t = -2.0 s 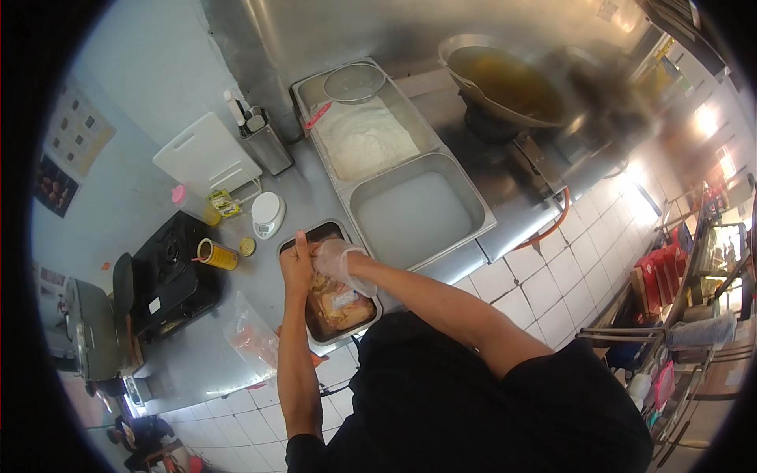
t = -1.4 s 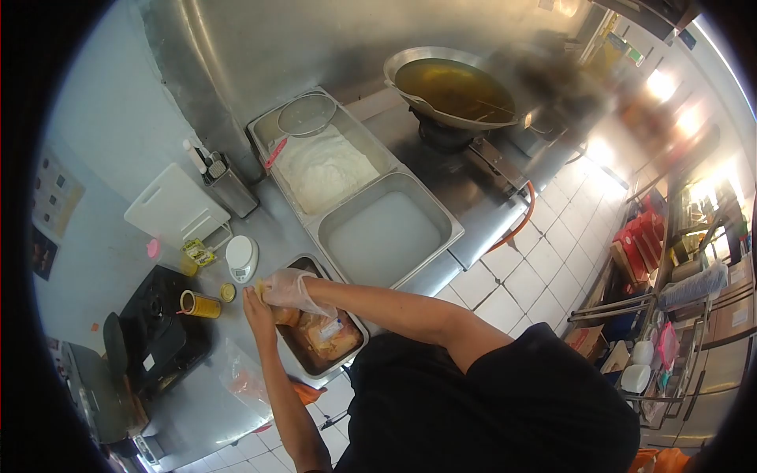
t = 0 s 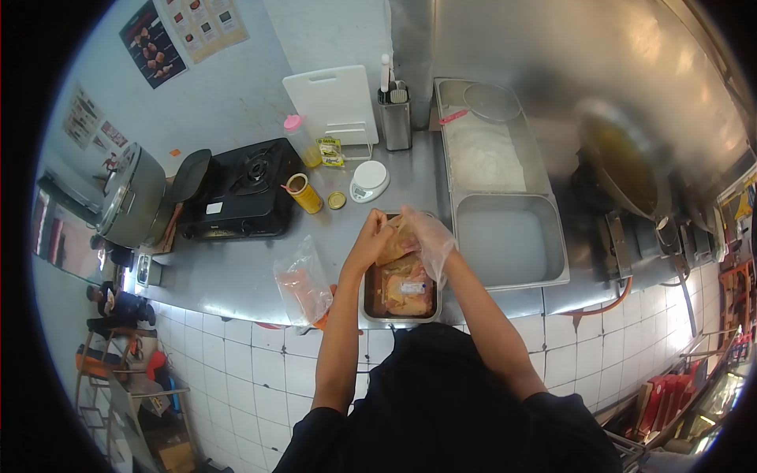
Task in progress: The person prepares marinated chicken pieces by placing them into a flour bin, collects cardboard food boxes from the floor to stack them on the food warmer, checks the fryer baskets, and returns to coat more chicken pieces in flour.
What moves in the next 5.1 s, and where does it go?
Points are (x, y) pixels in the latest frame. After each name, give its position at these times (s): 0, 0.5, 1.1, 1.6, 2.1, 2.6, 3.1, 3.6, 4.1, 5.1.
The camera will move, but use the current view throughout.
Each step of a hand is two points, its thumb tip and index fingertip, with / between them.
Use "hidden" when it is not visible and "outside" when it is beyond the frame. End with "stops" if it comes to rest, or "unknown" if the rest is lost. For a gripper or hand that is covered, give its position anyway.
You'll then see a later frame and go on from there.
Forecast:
left hand: (390, 223)/(383, 227) (399, 211)/(389, 210) (394, 211)/(388, 211) (383, 207)/(391, 214) (374, 210)/(382, 221) (379, 231)/(371, 229) (408, 254)/(373, 229) (401, 248)/(379, 232) (400, 247)/(392, 235) (397, 240)/(380, 226)
right hand: (406, 215)/(399, 222) (419, 227)/(428, 218) (434, 242)/(435, 226) (411, 200)/(409, 200) (392, 220)/(385, 220) (417, 208)/(412, 205) (419, 211)/(414, 209) (387, 232)/(393, 224) (406, 256)/(410, 245) (414, 203)/(416, 197)

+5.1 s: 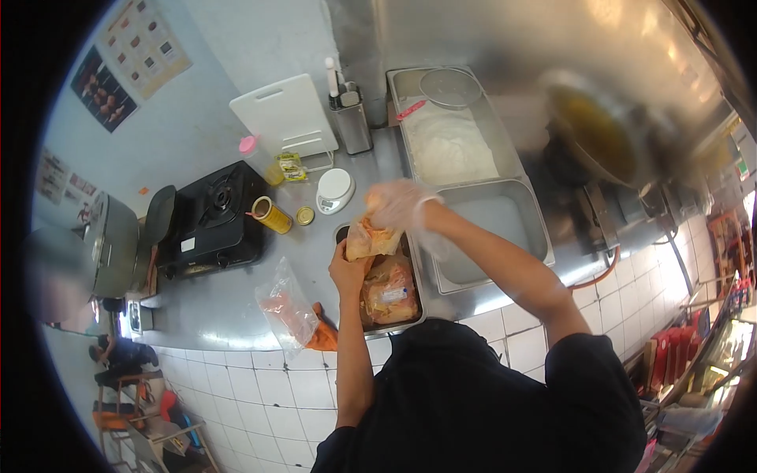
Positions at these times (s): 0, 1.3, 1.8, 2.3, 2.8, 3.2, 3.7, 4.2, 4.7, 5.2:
marinade-stained plastic chicken bag: (371, 240) (367, 244) (376, 246) (384, 263) (392, 258) (383, 255) (382, 241) (382, 244) (381, 244) (378, 237)
small marinated chicken piece: (376, 201) (443, 167) stops
handful of marinated chicken pieces: hidden hidden hidden hidden (407, 260) (413, 257) (438, 187) (462, 141) (459, 146) (442, 159)
left hand: (369, 251)/(350, 239) (377, 255)/(349, 242) (368, 253)/(353, 239) (392, 267)/(363, 250) (391, 261)/(375, 246) (376, 254)/(363, 245) (364, 247)/(354, 239) (366, 247)/(354, 240) (366, 245)/(355, 238) (365, 243)/(348, 241)
right hand: (376, 217)/(379, 209) (368, 237)/(363, 228) (382, 256)/(363, 242) (385, 267)/(379, 250) (396, 259)/(394, 248) (405, 248)/(395, 238) (448, 209)/(455, 181) (463, 115)/(454, 120) (460, 120)/(465, 112) (434, 135)/(425, 139)

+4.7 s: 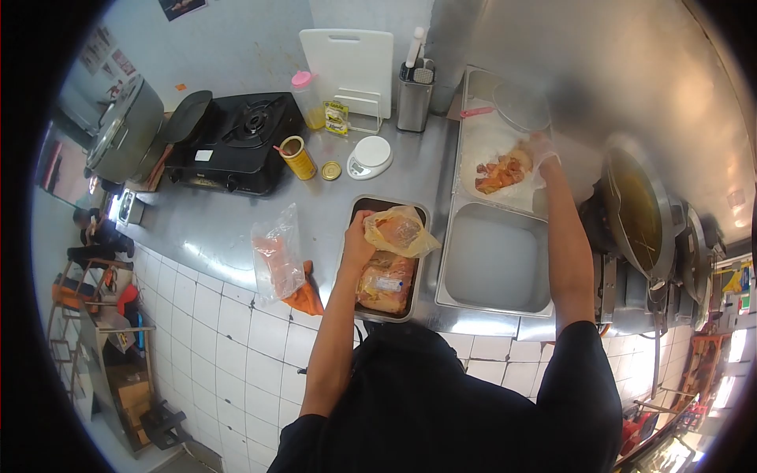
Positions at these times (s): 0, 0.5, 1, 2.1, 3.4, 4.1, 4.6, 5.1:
marinade-stained plastic chicken bag: (399, 232) (398, 223) (379, 229) (384, 255) (381, 223) (385, 223) (391, 232) (401, 232)
handful of marinated chicken pieces: (509, 167) (494, 173) stops
clump of marinated chicken pieces: hidden hidden hidden hidden (382, 220) (387, 226) (394, 239) (402, 266)
left hand: (383, 227)/(375, 216) (383, 224)/(366, 215) (365, 257)/(361, 253) (363, 235)/(391, 235) (380, 223)/(374, 208) (378, 227)/(369, 205) (377, 226)/(375, 211) (379, 219)/(389, 207)
right hand: (522, 143)/(529, 138) (498, 150)/(488, 150) (375, 238)/(377, 233) (401, 249)/(390, 252) (387, 281)/(391, 253) (417, 257)/(399, 239) (398, 267)/(394, 240) (393, 291)/(402, 250)

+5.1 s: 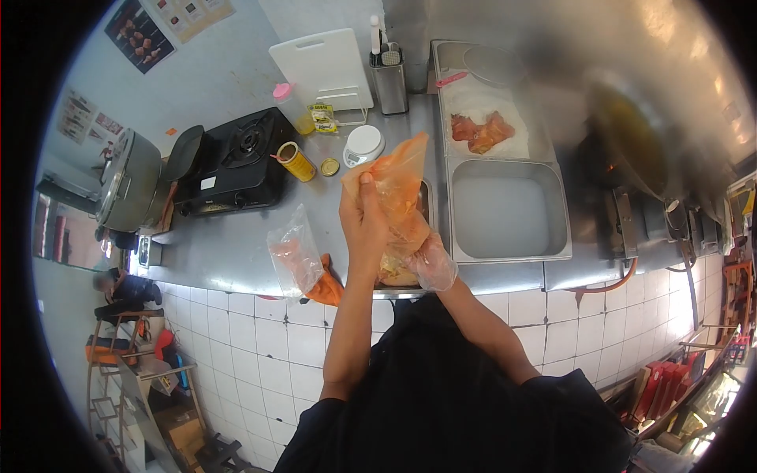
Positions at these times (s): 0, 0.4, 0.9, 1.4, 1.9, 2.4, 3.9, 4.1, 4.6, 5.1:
marinade-stained plastic chicken bag: (394, 189) (388, 185) (404, 182) (385, 171) (399, 177) (406, 182) (402, 129) (457, 87) (419, 105) (409, 222)
clump of marinated chicken pieces: (402, 221) (404, 237) (414, 245) (406, 239) (405, 241) (405, 245) (409, 216) (457, 177) (502, 133) (502, 139)
left hand: (366, 176)/(375, 167) (347, 170)/(351, 156) (385, 184)/(379, 162) (379, 208)/(382, 200) (393, 206)/(393, 197) (395, 217)/(400, 202) (407, 152)/(414, 154) (460, 106)/(470, 110) (438, 108)/(450, 104) (390, 206)/(408, 202)
right hand: (401, 250)/(403, 212) (398, 257)/(411, 232) (406, 257)/(418, 219) (422, 220)/(400, 215) (427, 219)/(404, 215) (424, 218)/(401, 216) (440, 192)/(413, 180) (478, 154)/(451, 144) (531, 116)/(519, 113) (477, 148)/(474, 122)

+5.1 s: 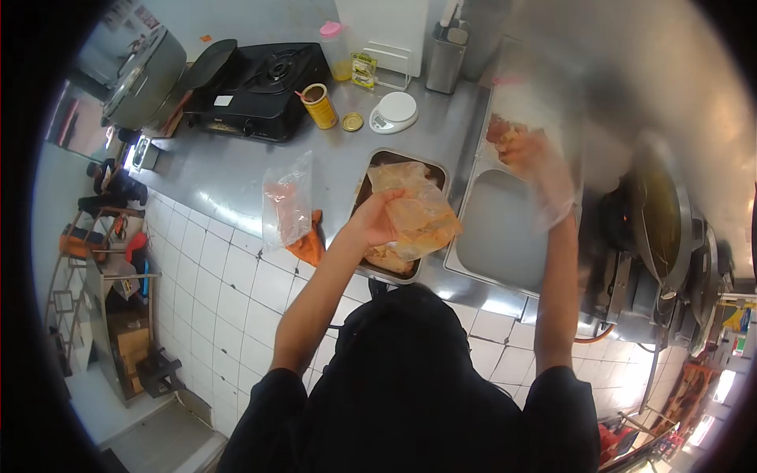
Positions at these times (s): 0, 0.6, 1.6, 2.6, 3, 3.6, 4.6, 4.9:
marinade-stained plastic chicken bag: (416, 213) (396, 192) (399, 186) (374, 185) stops
orange cloth: (307, 245) (307, 245) (321, 236) (471, 222) (481, 171) (460, 223) (442, 248) (444, 225)
left hand: (403, 189)/(423, 191) (356, 202)/(382, 216) (319, 206)/(324, 204) (477, 225)/(466, 208) (487, 170)/(472, 156) (467, 212)/(454, 201) (437, 290)/(446, 265) (445, 261)/(455, 240)
right hand: (517, 166)/(523, 138) (402, 198)/(404, 184) (387, 221)/(394, 201) (536, 292)/(534, 277) (544, 289)/(546, 274) (540, 278)/(539, 265) (537, 283)/(536, 272) (541, 276)/(541, 265)

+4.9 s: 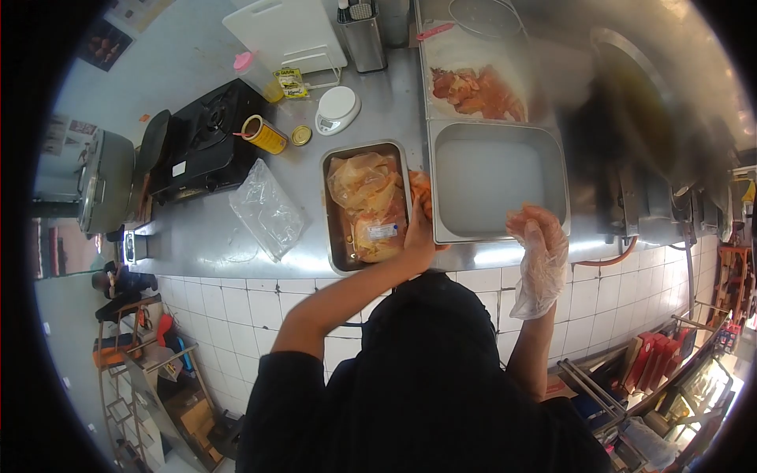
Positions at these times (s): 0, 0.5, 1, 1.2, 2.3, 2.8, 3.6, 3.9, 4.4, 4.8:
orange cloth: (422, 199) (395, 131) (396, 132) (406, 162) (380, 133) (328, 132) (296, 188) (311, 226) hidden hidden
left hand: (437, 234)/(440, 209) (422, 146)/(416, 122) (422, 148)/(411, 120) (426, 199)/(421, 158) (378, 122)/(376, 107) (307, 124)/(298, 130) (288, 235)/(267, 214) (329, 264)/(318, 234) (592, 344)/(599, 323) (594, 307)/(589, 295)
right hand: (531, 221)/(527, 209) (536, 205)/(533, 196) (536, 205)/(531, 196) (525, 197)/(520, 186) (552, 277)/(550, 270) (534, 277)/(533, 265) (546, 328)/(546, 322) (545, 332)/(543, 329) (489, 392)/(486, 391) (568, 391)/(566, 388)

